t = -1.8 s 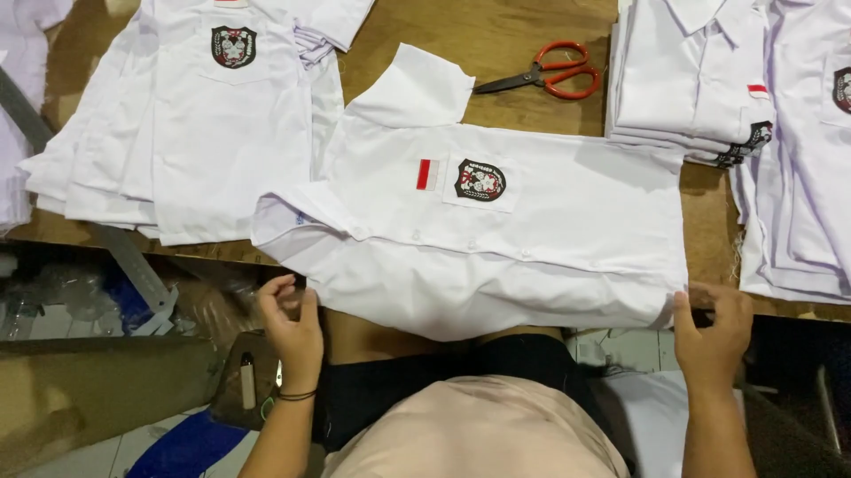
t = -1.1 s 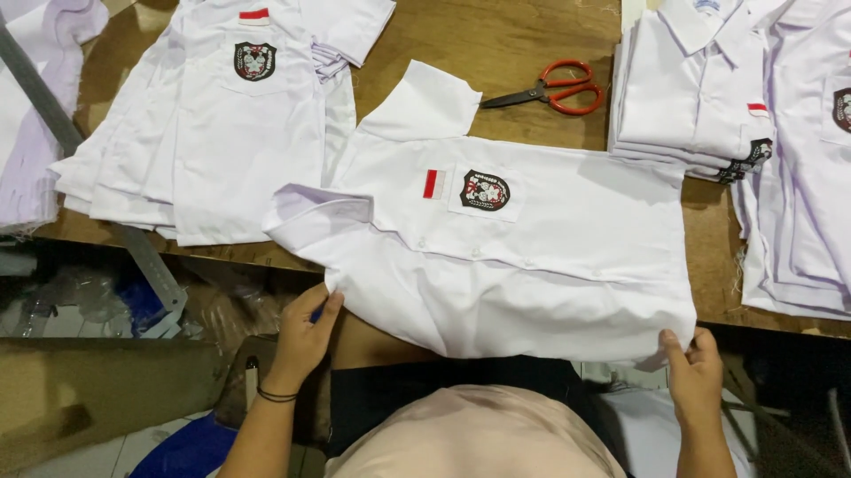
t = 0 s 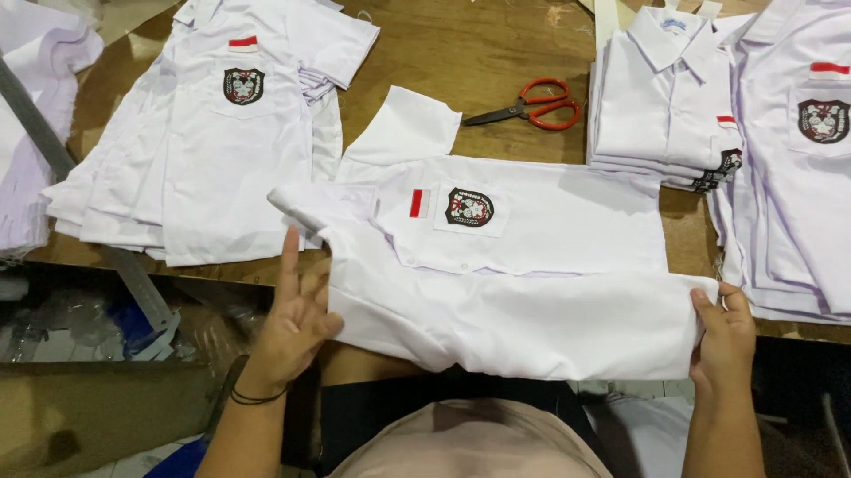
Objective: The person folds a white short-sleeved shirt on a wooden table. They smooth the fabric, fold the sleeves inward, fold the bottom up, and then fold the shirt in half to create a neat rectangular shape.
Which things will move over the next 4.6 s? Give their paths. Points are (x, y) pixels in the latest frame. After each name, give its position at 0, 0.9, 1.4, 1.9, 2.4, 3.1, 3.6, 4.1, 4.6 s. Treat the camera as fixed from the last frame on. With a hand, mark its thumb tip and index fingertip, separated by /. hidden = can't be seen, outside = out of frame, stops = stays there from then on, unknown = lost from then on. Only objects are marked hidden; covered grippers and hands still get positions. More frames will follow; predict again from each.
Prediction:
white short-sleeved shirt: (492, 266) (481, 278) (420, 283) (479, 241) (470, 243) (474, 254) (478, 258) stops
left hand: (338, 317)/(289, 232) (209, 348)/(207, 328) (90, 254)/(90, 185) (374, 148)/(352, 110) (303, 235)/(255, 210) (257, 226)/(252, 216) (266, 249)/(270, 243) (331, 232)/(329, 214) (417, 210)/(404, 181)
right hand: (697, 291)/(712, 288) (789, 315)/(807, 278) unknown

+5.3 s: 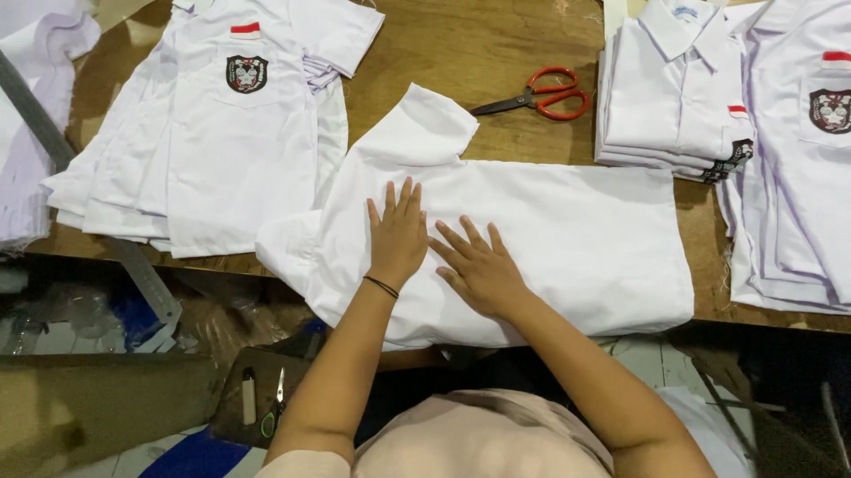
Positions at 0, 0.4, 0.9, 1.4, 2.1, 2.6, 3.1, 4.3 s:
right hand: (440, 271)/(433, 241) (595, 233)/(592, 210) (530, 227)/(530, 215) (629, 215)/(644, 190) (629, 207)/(647, 182) (605, 237)/(620, 206) (652, 246)/(672, 218) (545, 243)/(576, 270)

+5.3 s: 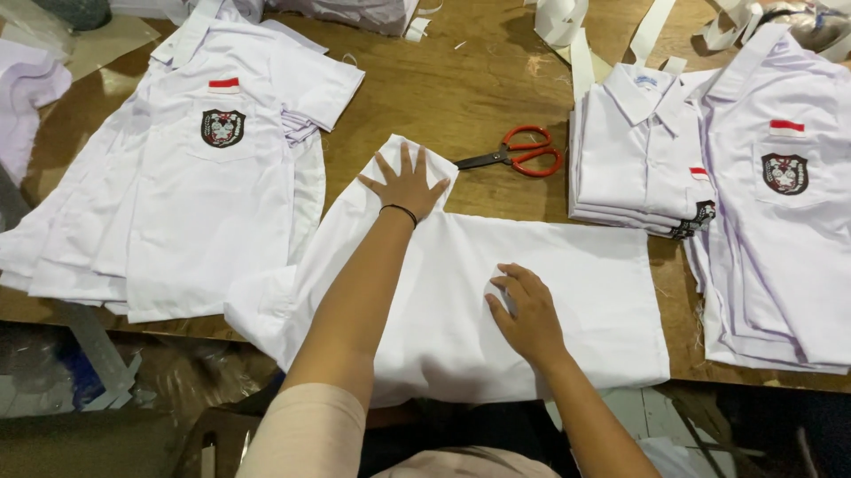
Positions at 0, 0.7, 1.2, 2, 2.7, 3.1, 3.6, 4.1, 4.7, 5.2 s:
white short-sleeved shirt: (455, 299) (457, 294) (459, 295) (466, 311) (459, 321) (461, 325) (470, 281) (472, 285) stops
left hand: (446, 180)/(420, 152) (455, 215)/(452, 173) (406, 169)/(388, 137) (391, 311)/(389, 283) (289, 389)/(272, 375) (279, 352)/(277, 339) (311, 248)/(264, 219) (304, 333)/(298, 335) (319, 347)/(311, 336) (362, 350)/(370, 318)
right hand: (490, 295)/(495, 282) (487, 288)/(490, 278) (489, 290)/(492, 280) (508, 301)/(508, 290) (644, 359)/(669, 365) (663, 332)/(667, 344) (648, 254)/(657, 258) (642, 332)/(653, 338) (653, 324)/(664, 306) (550, 334)/(553, 319)

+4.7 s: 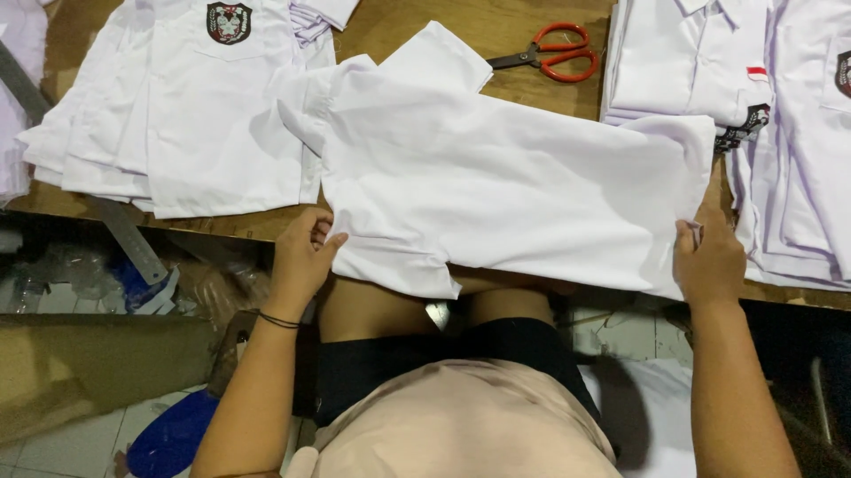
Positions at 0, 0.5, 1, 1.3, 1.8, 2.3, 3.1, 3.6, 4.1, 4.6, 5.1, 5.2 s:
left hand: (344, 237)/(336, 225) (385, 233)/(393, 201) (442, 229)/(448, 199) (444, 226)/(448, 197) (445, 227)/(447, 197) (443, 227)/(445, 194) (449, 229)/(450, 196) (450, 276)/(448, 256) (445, 275)/(448, 270) (439, 272)/(440, 274) (356, 262)/(344, 240) (340, 274)/(314, 256)
right hand: (685, 227)/(701, 209) (575, 228)/(581, 212) (522, 273)/(539, 235) (603, 252)/(638, 229) (534, 271)/(549, 237) (626, 262)/(661, 231) (655, 292)/(678, 251) (705, 311)/(715, 309) (701, 312)/(700, 318) (709, 323)/(713, 328) (712, 320)/(719, 323) (720, 314)/(729, 318)

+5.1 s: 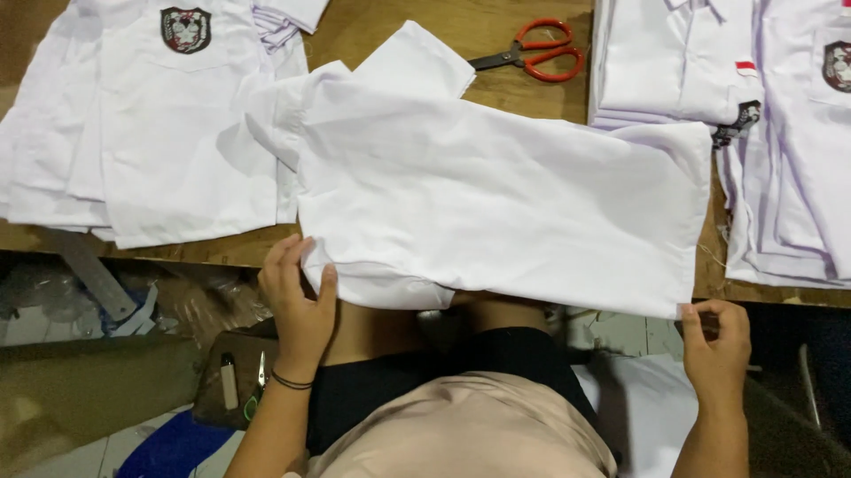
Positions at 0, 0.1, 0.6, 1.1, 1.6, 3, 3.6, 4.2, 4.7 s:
white short-sleeved shirt: (485, 190) (485, 186) (479, 184) (481, 185) (485, 182) (456, 197) (461, 196) (474, 199) (473, 194)
left hand: (331, 269)/(318, 247) (316, 282)/(288, 265) (349, 283)/(349, 271) (356, 301)/(330, 261) (390, 335)/(383, 291) (351, 297)/(376, 257) (345, 307)/(363, 258) (360, 303)/(371, 275) (344, 302)/(369, 286)
right hand: (690, 308)/(697, 311) (698, 302)/(706, 306) (466, 308)/(464, 284) (458, 291)/(461, 278) (457, 300)/(447, 298) (394, 293)/(388, 288) (499, 271)/(512, 270) (813, 284)/(786, 303) (679, 280)/(673, 284)

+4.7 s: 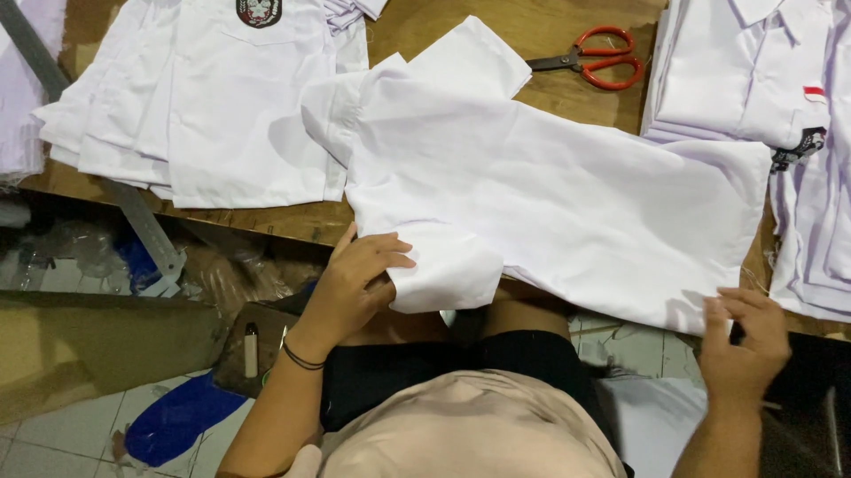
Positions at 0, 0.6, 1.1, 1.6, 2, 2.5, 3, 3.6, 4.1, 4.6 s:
white short-sleeved shirt: (521, 190) (529, 189) (529, 189) (549, 194) (552, 197) (559, 199) (553, 185) (559, 188) (554, 193) (548, 196)
left hand: (382, 282)/(409, 269) (380, 277)/(397, 272) (395, 270)/(408, 257) (398, 238)/(404, 240) (405, 241)/(409, 241) (396, 197)/(402, 195) (415, 175)/(409, 162) (392, 192)/(378, 205) (377, 209)/(373, 210) (375, 218)/(364, 215)
right hand: (716, 300)/(709, 303) (473, 294)/(458, 275) (498, 296)/(462, 269) (701, 334)/(678, 296) (759, 316)/(763, 310) (763, 271)/(764, 281) (745, 247)/(754, 273) (756, 252)/(759, 279) (758, 265)/(759, 285) (721, 266)/(742, 273)

